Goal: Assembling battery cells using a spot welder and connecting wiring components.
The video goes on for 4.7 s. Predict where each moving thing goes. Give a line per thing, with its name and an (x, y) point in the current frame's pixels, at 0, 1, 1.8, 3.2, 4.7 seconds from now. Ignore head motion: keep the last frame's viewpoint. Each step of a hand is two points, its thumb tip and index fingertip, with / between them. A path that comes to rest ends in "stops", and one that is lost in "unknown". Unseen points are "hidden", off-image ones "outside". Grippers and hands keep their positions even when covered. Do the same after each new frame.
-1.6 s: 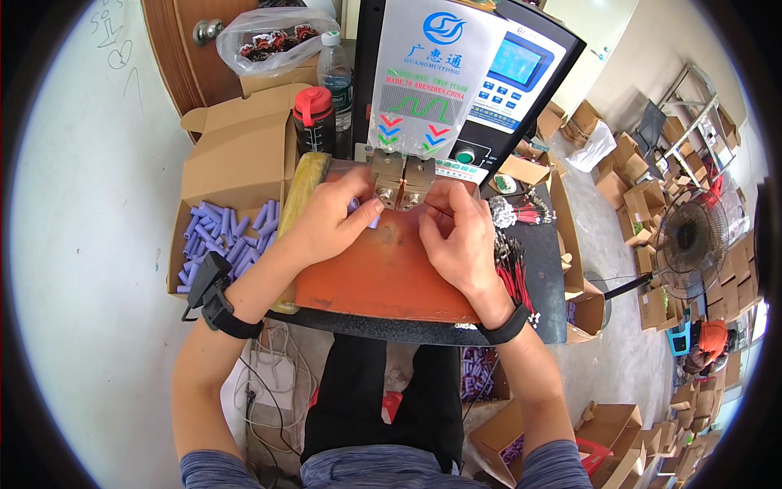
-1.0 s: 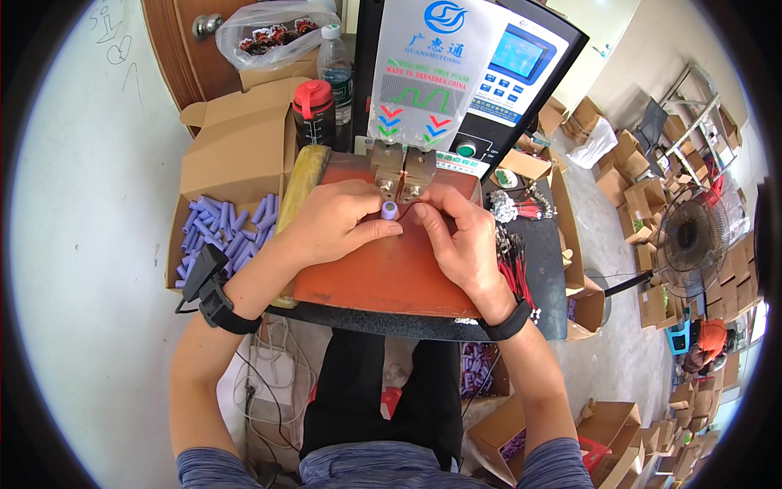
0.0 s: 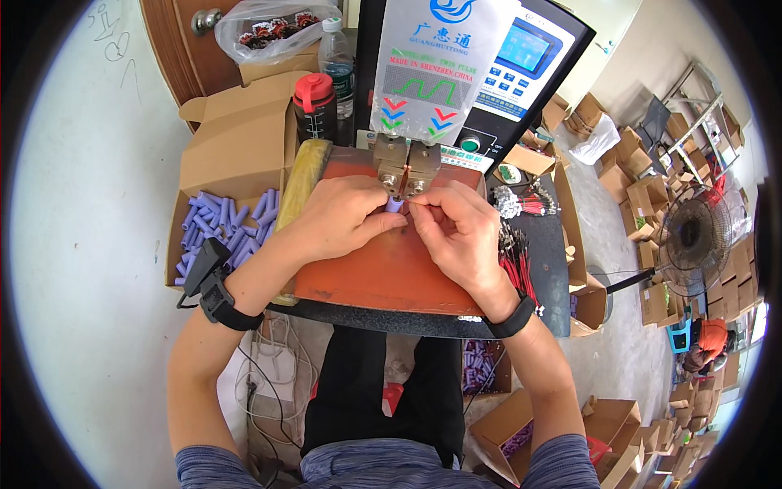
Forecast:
purple battery cell: (393, 204) (490, 283) hidden hidden hidden
purple battery cell: hidden (356, 181) (367, 195) (395, 206) (393, 204)
red and black wire lead: (409, 202) (512, 259) hidden hidden hidden
red and black wire lead: hidden hidden (535, 282) (413, 198) (408, 200)
left hand: (402, 223)/(384, 210) (367, 193)/(386, 183) (370, 211)/(374, 198) (392, 223)/(392, 203) (391, 220)/(388, 205)
right hand: (418, 206)/(421, 204) (517, 276)/(520, 271) (535, 281)/(539, 284) (421, 201)/(419, 191) (412, 209)/(410, 205)

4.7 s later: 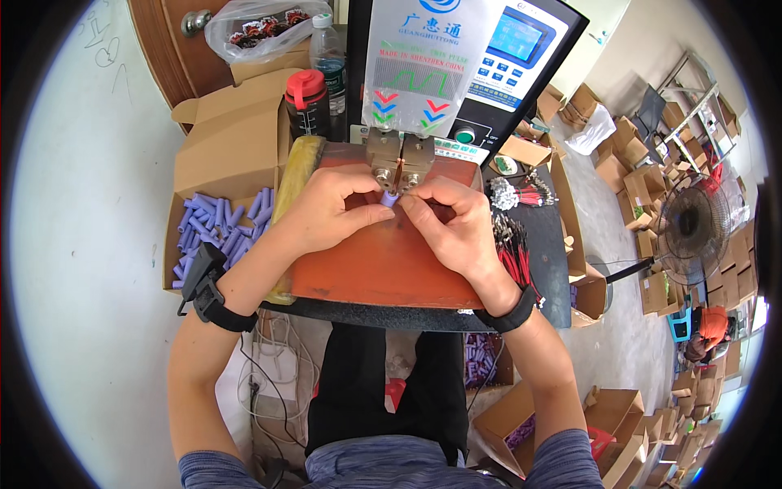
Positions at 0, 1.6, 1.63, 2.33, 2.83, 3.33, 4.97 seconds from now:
left hand: (387, 216)/(384, 200) (392, 213)/(384, 203) (392, 213)/(384, 204) (391, 213)/(387, 202) (259, 215)/(264, 200) (249, 277)/(231, 233) (233, 231)/(232, 216)
right hand: (408, 203)/(406, 200) (415, 197)/(415, 192) (413, 198)/(413, 194) (410, 199)/(413, 195) (422, 196)/(424, 191) (418, 199)/(421, 194) (412, 201)/(410, 196)

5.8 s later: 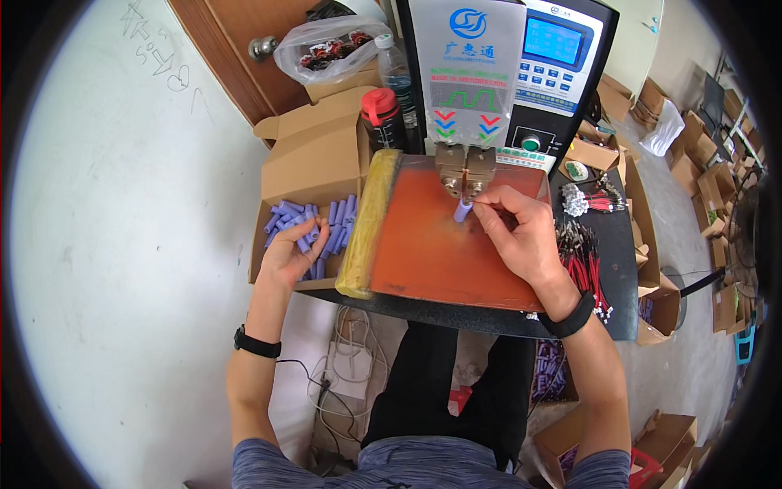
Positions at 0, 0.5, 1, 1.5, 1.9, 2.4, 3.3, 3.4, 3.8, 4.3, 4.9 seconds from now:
purple battery cell: (463, 210) (465, 210) (477, 198) (570, 284) hidden hidden hidden hidden hidden hidden hidden
bunch of purple battery cells: (307, 235) (380, 211) (438, 209) stops
red and black wire lead: (478, 202) (480, 202) (488, 194) (592, 266) hidden hidden hidden hidden hidden hidden hidden
red and black wire lead: hidden hidden hidden hidden hidden (605, 268) (505, 202) (492, 200) (488, 196) (481, 199) (483, 200)
left hand: (312, 220)/(316, 214) (407, 226)/(406, 205) (459, 234)/(460, 215) (456, 232)/(457, 214) (456, 227)/(455, 210) (454, 227)/(454, 206) (460, 230)/(458, 212) (458, 232)/(461, 212) (459, 227)/(467, 205) stops
right hand: (481, 209)/(480, 203) (482, 208)/(481, 202) (491, 202)/(490, 195) (591, 272)/(586, 268) (625, 325)/(626, 322) (604, 261)/(608, 272) (514, 196)/(511, 195) (499, 190)/(492, 192) (493, 201)/(491, 197) (488, 203)/(487, 203) (486, 204)/(484, 205)

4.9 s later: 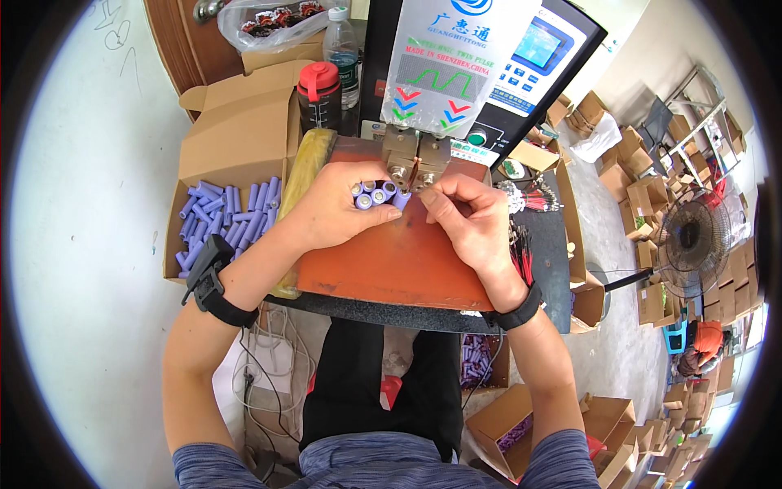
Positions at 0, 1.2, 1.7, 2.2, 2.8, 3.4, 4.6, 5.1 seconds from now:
bunch of purple battery cells: (373, 194) (370, 193) (369, 191) (380, 199) (378, 200) (375, 197) (361, 198) (366, 209)
left hand: (396, 217)/(401, 190) (395, 211)/(397, 189) (397, 203)/(394, 185) (411, 214)/(393, 212) (409, 215)/(395, 210) (401, 222)/(401, 193) (383, 207)/(386, 194) (390, 229)/(402, 198)
right hand: (426, 196)/(423, 197) (432, 197)/(436, 186) (428, 191)/(428, 183) (425, 196)/(426, 190) (420, 199)/(424, 193) (434, 202)/(436, 193) (551, 308)/(554, 308) (534, 271)/(536, 278)

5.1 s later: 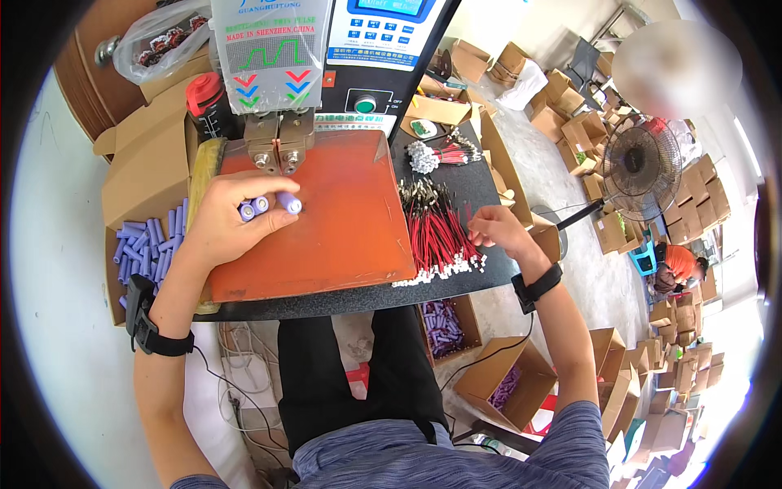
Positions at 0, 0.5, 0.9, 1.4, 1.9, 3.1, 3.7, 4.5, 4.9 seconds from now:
bunch of purple battery cells: (263, 205) (265, 202) (265, 200) (271, 199) (271, 202) (263, 209) (305, 274) (347, 388) (347, 389)
red and black wire lead: (469, 222) (470, 217) (474, 187) (329, 162) (334, 179) (350, 188) stops
yellow-handled pliers: hidden hidden hidden hidden hidden hidden (502, 220) (409, 376) (403, 375)
left hand: (291, 219)/(295, 185) (291, 215)/(290, 194) (285, 204)/(292, 182) (292, 202)/(293, 183) (296, 211)/(294, 189) (289, 221)/(285, 201) (334, 288)/(337, 267) (365, 382)/(366, 365) (366, 384)/(372, 369)
right hand: (469, 225)/(473, 233) (472, 218)/(469, 212) (484, 202)/(464, 179) (330, 163)/(329, 162) (329, 184)/(331, 169) (413, 80)/(421, 86) (526, 239)/(503, 230) (418, 384)/(414, 359) (418, 383)/(408, 361)

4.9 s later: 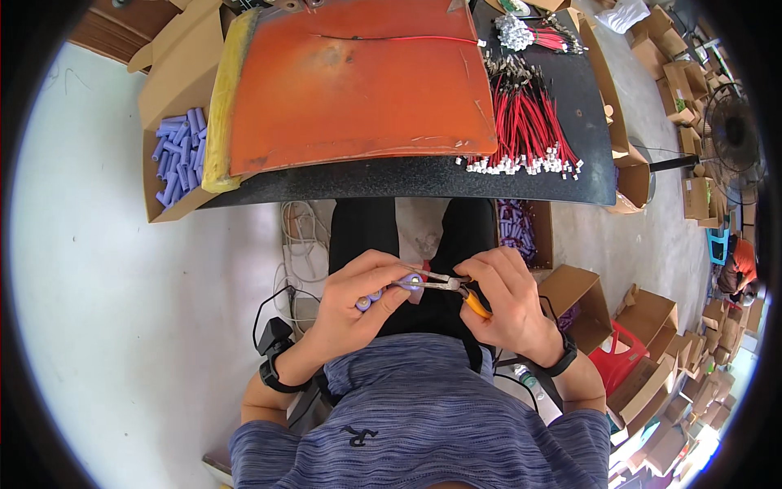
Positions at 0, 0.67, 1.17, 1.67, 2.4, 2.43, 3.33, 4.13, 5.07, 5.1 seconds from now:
bunch of purple battery cells: (384, 292) (384, 290) (412, 300) (402, 300) (381, 272) (380, 274) (382, 278) (329, 300) (214, 125) (221, 116)
yellow-handled pliers: (457, 286) (455, 294) (472, 315) (477, 296) (457, 310) (459, 309) (588, 212) outside outside outside
left hand: (408, 291)/(420, 271) (407, 292)/(409, 276) (427, 299)/(429, 283) (424, 298)/(428, 282) (388, 254)/(398, 247) (385, 253)/(398, 248) (379, 245)/(395, 245) (332, 294)/(332, 297) (239, 138)/(244, 112) (248, 121)/(254, 96)
right hand: (473, 299)/(466, 269) (466, 311)/(461, 291) (481, 342)/(476, 328) (482, 327)/(467, 311) (460, 337)/(443, 328) (461, 337)/(443, 327) (577, 248)/(563, 222) outside (545, 81)/(541, 79) (547, 82)/(543, 80)

